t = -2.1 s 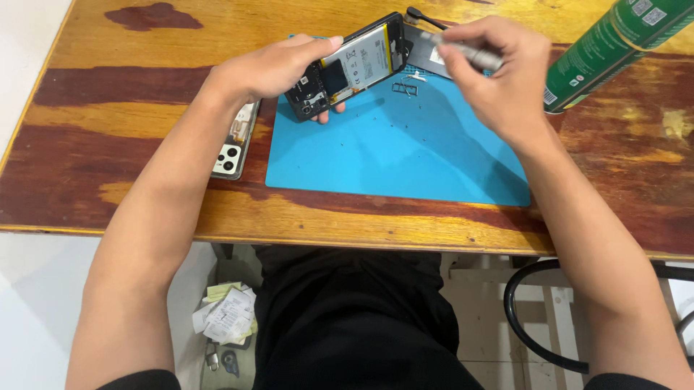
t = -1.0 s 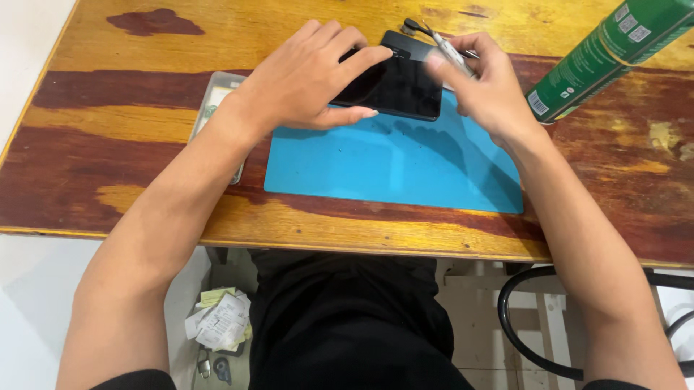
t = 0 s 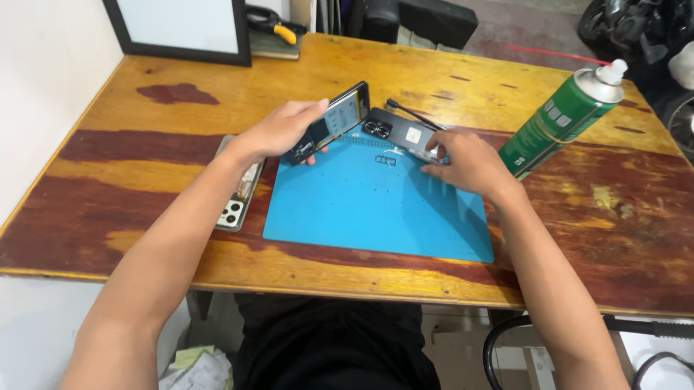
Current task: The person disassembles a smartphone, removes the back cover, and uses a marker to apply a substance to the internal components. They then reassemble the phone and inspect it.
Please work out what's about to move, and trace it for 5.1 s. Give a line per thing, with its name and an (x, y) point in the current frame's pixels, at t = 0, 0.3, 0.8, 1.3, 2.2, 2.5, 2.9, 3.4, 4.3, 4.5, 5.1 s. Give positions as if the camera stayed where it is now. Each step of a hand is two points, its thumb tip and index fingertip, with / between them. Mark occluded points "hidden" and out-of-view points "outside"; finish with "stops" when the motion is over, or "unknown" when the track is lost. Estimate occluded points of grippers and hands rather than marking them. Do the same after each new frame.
left hand: (323, 101)/(335, 119) (312, 93)/(329, 128) stops
right hand: (428, 171)/(433, 150) (432, 206)/(434, 198) (422, 203)/(424, 197) (407, 181)/(401, 177) (400, 176)/(401, 171) (401, 172)/(403, 166) (405, 162)/(405, 158) (412, 209)/(410, 203) (399, 167)/(398, 160) (399, 165)/(395, 159) (378, 196)/(378, 192)

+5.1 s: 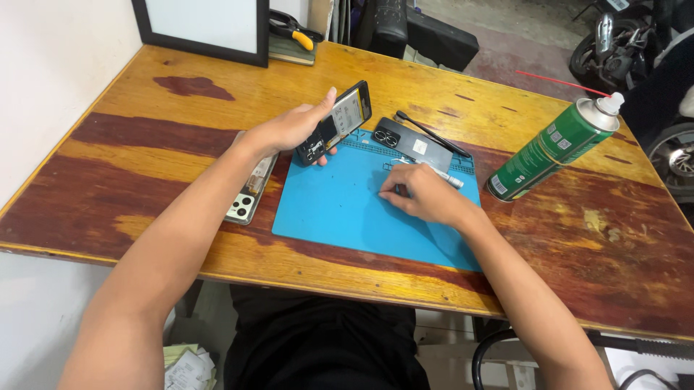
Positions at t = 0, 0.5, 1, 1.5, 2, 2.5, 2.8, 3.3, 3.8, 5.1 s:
right hand: (384, 197)/(384, 193) (371, 192)/(372, 187) (377, 183)/(379, 178) (361, 192)/(362, 185) (405, 165)/(408, 160) (392, 169)/(392, 165) (392, 182)/(387, 177) (397, 173)/(396, 169) (399, 164)/(397, 160) (358, 185)/(359, 180)

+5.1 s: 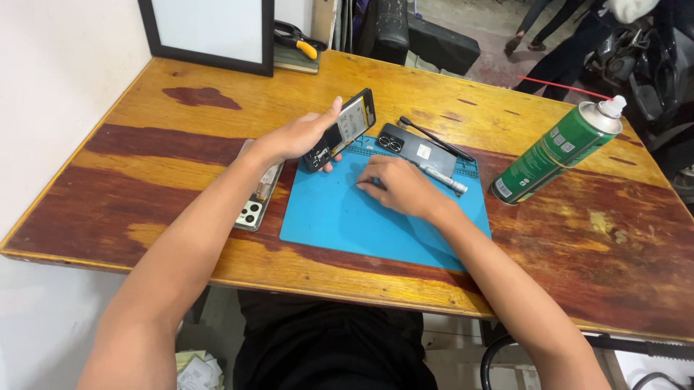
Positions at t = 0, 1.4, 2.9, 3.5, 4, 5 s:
black smartphone with exposed battery: (338, 130) (339, 129) (338, 128) (339, 128) (339, 129) (379, 153)
left hand: (337, 99)/(346, 137) (335, 97)/(345, 138) (334, 97)/(344, 134) (336, 97)/(345, 135) (337, 99)/(347, 137) (371, 185)/(391, 116)
right hand: (362, 189)/(362, 185) (359, 186)/(356, 173) (351, 203)/(355, 200) (410, 161)/(411, 158) (406, 168)/(409, 166) (392, 189)/(398, 127)

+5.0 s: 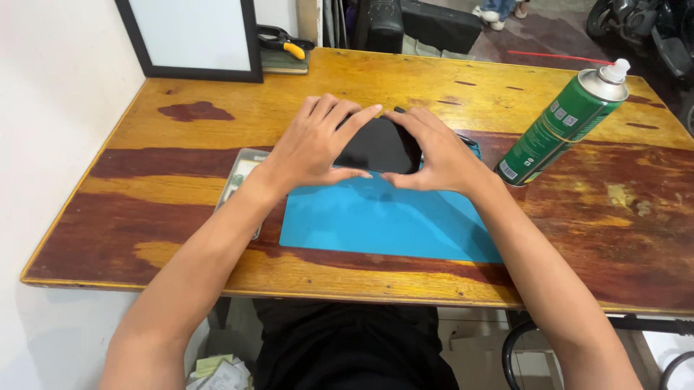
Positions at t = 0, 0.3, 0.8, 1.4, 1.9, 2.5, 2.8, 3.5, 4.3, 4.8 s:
black smartphone with exposed battery: (371, 145) (385, 103) (368, 128) (379, 163) (380, 165) (380, 167) (380, 167) (380, 166) (383, 168) (383, 170)
left hand: (366, 179)/(377, 106) (367, 128)/(298, 42) (377, 135)/(340, 55) (387, 171)/(385, 90) (391, 171)/(393, 95) (391, 175)/(392, 96) (392, 180)/(393, 96) (386, 183)/(391, 95) (393, 182)/(396, 97) (394, 189)/(402, 104)
right hand: (389, 181)/(389, 116) (398, 139)/(399, 119) (378, 164)/(364, 140) (393, 146)/(395, 85) (394, 145)/(394, 91) (395, 145)/(396, 90) (395, 145)/(394, 93) (394, 149)/(392, 92) (399, 135)/(399, 95) (404, 135)/(403, 99)

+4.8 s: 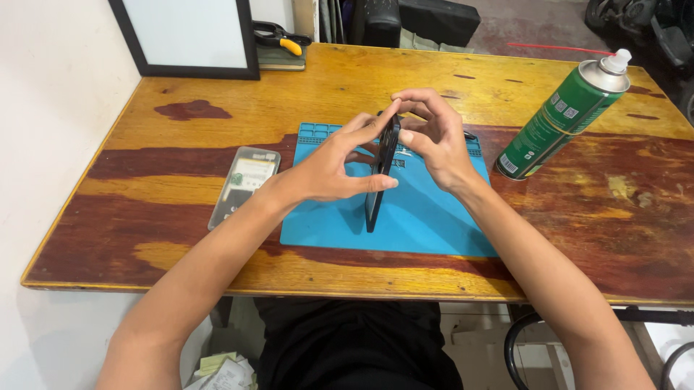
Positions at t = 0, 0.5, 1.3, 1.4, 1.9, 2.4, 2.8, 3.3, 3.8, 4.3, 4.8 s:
black smartphone with exposed battery: (382, 171) (385, 171) (406, 174) (407, 175) (410, 176) (410, 177) (372, 167) (372, 167) (365, 150) stops
left hand: (393, 190)/(398, 104) (398, 191)/(402, 104) (429, 204)/(383, 114) (430, 205)/(383, 115) (432, 211)/(386, 117) (428, 207)/(389, 117) (370, 170)/(395, 108) (372, 150)/(390, 111) (350, 105)/(373, 118) (360, 109)/(373, 117) (367, 113)/(376, 115)
right hand: (401, 135)/(399, 99) (409, 131)/(398, 101) (445, 143)/(392, 122) (446, 143)/(395, 122) (427, 125)/(404, 129) (419, 124)/(409, 130) (411, 114)/(398, 120) (409, 118)/(399, 119) (405, 129)/(389, 117) (396, 128)/(395, 126) (397, 128)/(395, 126)

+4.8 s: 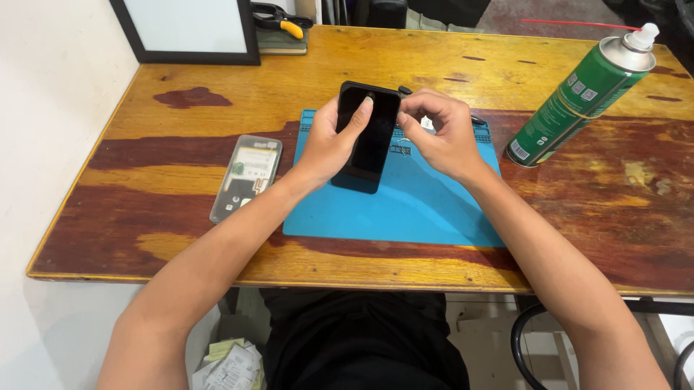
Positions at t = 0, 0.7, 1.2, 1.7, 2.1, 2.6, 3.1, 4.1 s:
black smartphone with exposed battery: (365, 138) (374, 145) (356, 144) (366, 162) stops
left hand: (369, 103)/(379, 105) (387, 140)/(387, 126) (348, 92)/(352, 79) (352, 100)/(383, 103) (352, 106)/(381, 99) (349, 107)/(382, 98) (350, 110)/(382, 98) (353, 122)/(382, 105)
right hand: (400, 119)/(398, 117) (404, 111)/(400, 117) (377, 144)/(392, 77) (373, 152)/(372, 106) (375, 155)/(374, 107) (375, 159)/(374, 106) stops

